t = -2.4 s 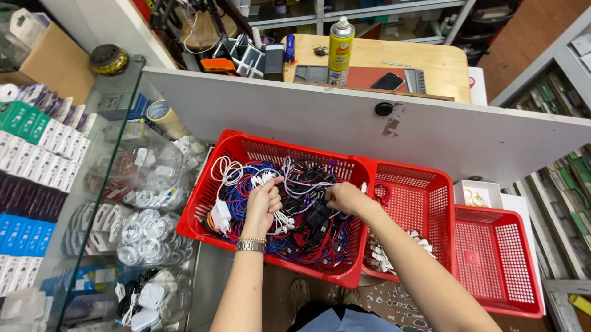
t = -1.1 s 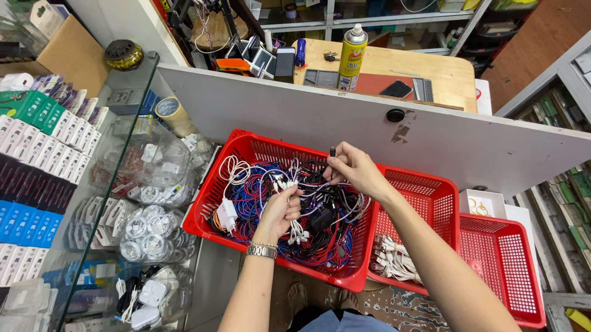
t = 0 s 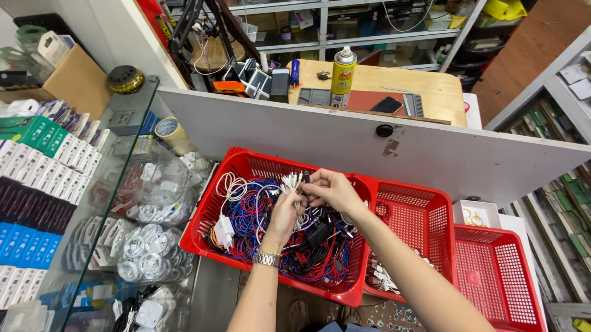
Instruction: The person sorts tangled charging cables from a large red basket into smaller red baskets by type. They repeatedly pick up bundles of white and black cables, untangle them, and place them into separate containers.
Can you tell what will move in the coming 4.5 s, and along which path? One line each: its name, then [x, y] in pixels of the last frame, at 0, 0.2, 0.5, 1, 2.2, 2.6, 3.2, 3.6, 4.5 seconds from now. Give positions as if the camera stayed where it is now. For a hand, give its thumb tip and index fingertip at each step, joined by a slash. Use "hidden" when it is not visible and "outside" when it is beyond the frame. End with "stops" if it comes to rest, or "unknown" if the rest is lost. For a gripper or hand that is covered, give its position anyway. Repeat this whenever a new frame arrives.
bundle of short white and black cables: [295, 196] [301, 198] [300, 195] [289, 198] [284, 213] [283, 200] [270, 198] [243, 200] [279, 208]
left hand: [298, 195]/[303, 190] [310, 195]/[314, 198] [298, 177]/[306, 185] [274, 173]/[283, 177] [287, 187]/[298, 195] [288, 181]/[298, 184] [263, 172]/[273, 185] [234, 175]/[241, 185] [284, 185]/[295, 188]
right hand: [305, 185]/[308, 187] [304, 189]/[309, 186] [313, 184]/[306, 193] [301, 211]/[301, 223] [307, 199]/[306, 200] [309, 213]/[306, 217] [308, 218]/[305, 232] [316, 229]/[316, 225] [302, 207]/[306, 207]

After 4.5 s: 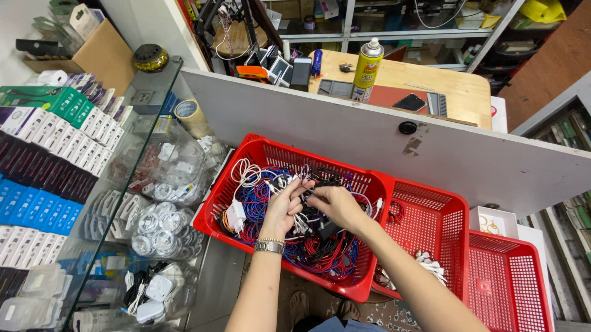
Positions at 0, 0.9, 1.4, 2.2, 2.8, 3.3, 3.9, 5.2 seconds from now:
bundle of short white and black cables: [290, 201] [300, 189] [284, 185] [248, 204] [290, 204] [290, 196] [285, 193] [268, 195]
left hand: [296, 178]/[306, 183] [312, 183]/[315, 193] [286, 167]/[294, 178] [234, 178]/[243, 197] [292, 180]/[307, 186] [291, 176]/[305, 182] [286, 174]/[297, 182] [268, 176]/[279, 180]
right hand: [312, 202]/[316, 202] [314, 181]/[311, 174] [296, 176]/[295, 187] [324, 195]/[326, 192] [311, 162]/[309, 164] [332, 186]/[319, 197] [296, 188]/[292, 185] [339, 131]/[333, 135]

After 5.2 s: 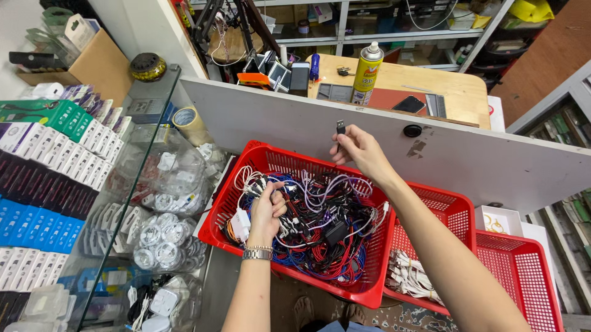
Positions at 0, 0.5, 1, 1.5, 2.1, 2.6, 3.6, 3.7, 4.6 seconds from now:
bundle of short white and black cables: [271, 203] [253, 210] [242, 218] [245, 223] [252, 223] [260, 220] [271, 220] [275, 220] [312, 228]
left hand: [269, 183]/[281, 186] [250, 189]/[263, 193] [239, 196]/[253, 198] [245, 201]/[257, 202] [252, 203]/[263, 205] [260, 198]/[271, 201] [272, 199]/[283, 202] [276, 199]/[286, 203] [311, 200]/[322, 204]
right hand: [341, 136]/[335, 139] [302, 229]/[308, 217] [304, 185]/[306, 177] [297, 204]/[299, 204] [296, 225]/[293, 216] [306, 162]/[306, 169] [351, 217]/[352, 210] [348, 225]/[344, 217] [332, 226]/[329, 220]

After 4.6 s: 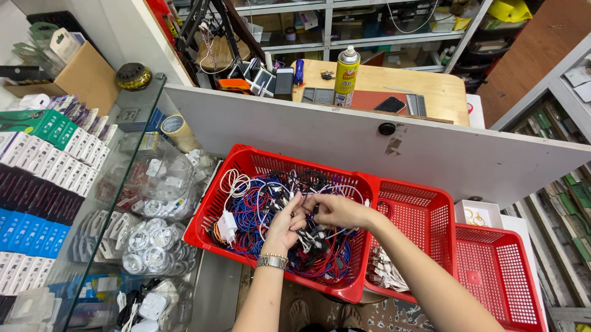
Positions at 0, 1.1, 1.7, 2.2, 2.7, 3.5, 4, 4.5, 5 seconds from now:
bundle of short white and black cables: [297, 221] [294, 204] [256, 199] [269, 205] [284, 200] [281, 202] [291, 189] stops
short black USB cable: hidden hidden hidden hidden hidden hidden [341, 186] [321, 174] [322, 175]
left hand: [296, 194]/[307, 198] [307, 191]/[318, 204] [253, 181]/[267, 192] [269, 183]/[281, 194] [299, 186]/[301, 196] [286, 182]/[288, 184] [309, 181]/[310, 178] [310, 184]/[308, 182] [317, 182]/[315, 183]
right hand: [316, 218]/[313, 213] [310, 186]/[304, 182] [340, 212]/[333, 199] [332, 183]/[332, 185] [321, 185]/[316, 184] [307, 212]/[310, 209] [348, 184]/[348, 183] [325, 178]/[323, 179] [327, 167]/[329, 170]

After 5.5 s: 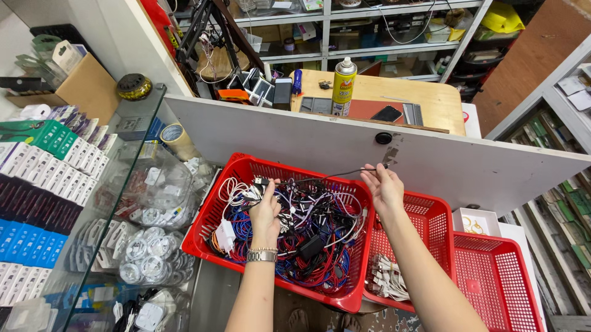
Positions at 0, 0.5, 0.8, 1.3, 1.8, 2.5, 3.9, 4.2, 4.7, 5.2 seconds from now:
bundle of short white and black cables: [265, 203] [265, 209] [265, 213] [258, 216] [257, 215] [260, 220] [264, 219] [276, 211] [279, 214] [302, 214]
short black USB cable: [332, 175] [340, 194] hidden hidden hidden hidden hidden hidden hidden hidden
left hand: [271, 181]/[279, 181] [271, 193]/[277, 188] [268, 193]/[279, 192] [259, 197]/[271, 196] [259, 198]/[270, 198] [260, 200]/[272, 200] [264, 198]/[277, 200] [286, 203]/[291, 216] [292, 213]/[286, 218] [309, 205]/[310, 211]
right hand: [382, 164]/[378, 167] [354, 186]/[355, 192] [337, 200]/[340, 193] [314, 243]/[324, 237] [317, 197]/[322, 198] [322, 223]/[319, 221] [335, 241]/[341, 243] [288, 206]/[284, 189] [270, 201]/[279, 194] [291, 198]/[303, 194]

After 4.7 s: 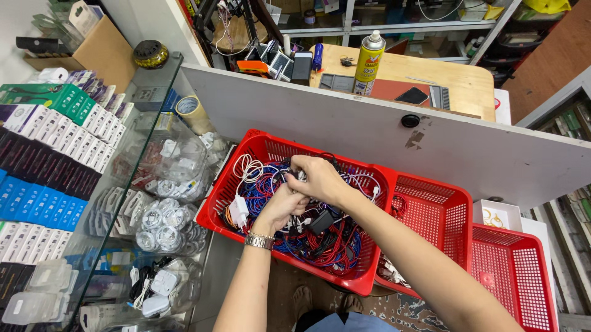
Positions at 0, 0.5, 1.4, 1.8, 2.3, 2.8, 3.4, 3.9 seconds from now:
bundle of short white and black cables: [296, 192] [320, 194] [421, 206] [444, 212] [450, 211] [447, 205] [389, 192] [340, 202]
yellow rubber band: hidden hidden hidden hidden hidden [491, 215] [411, 193] [364, 176]
left hand: [309, 192]/[302, 196] [326, 185]/[327, 192] [431, 193]/[432, 203] [454, 203]/[454, 213] [460, 203]/[461, 213] [456, 197]/[456, 206] [399, 185]/[392, 195] [360, 205]/[352, 206]
right hand: [288, 178]/[298, 172] [310, 177]/[322, 174] [449, 192]/[447, 191] [475, 216]/[475, 216] [476, 227]/[479, 222] [490, 209]/[491, 211] [434, 190]/[431, 197] [368, 190]/[366, 164]

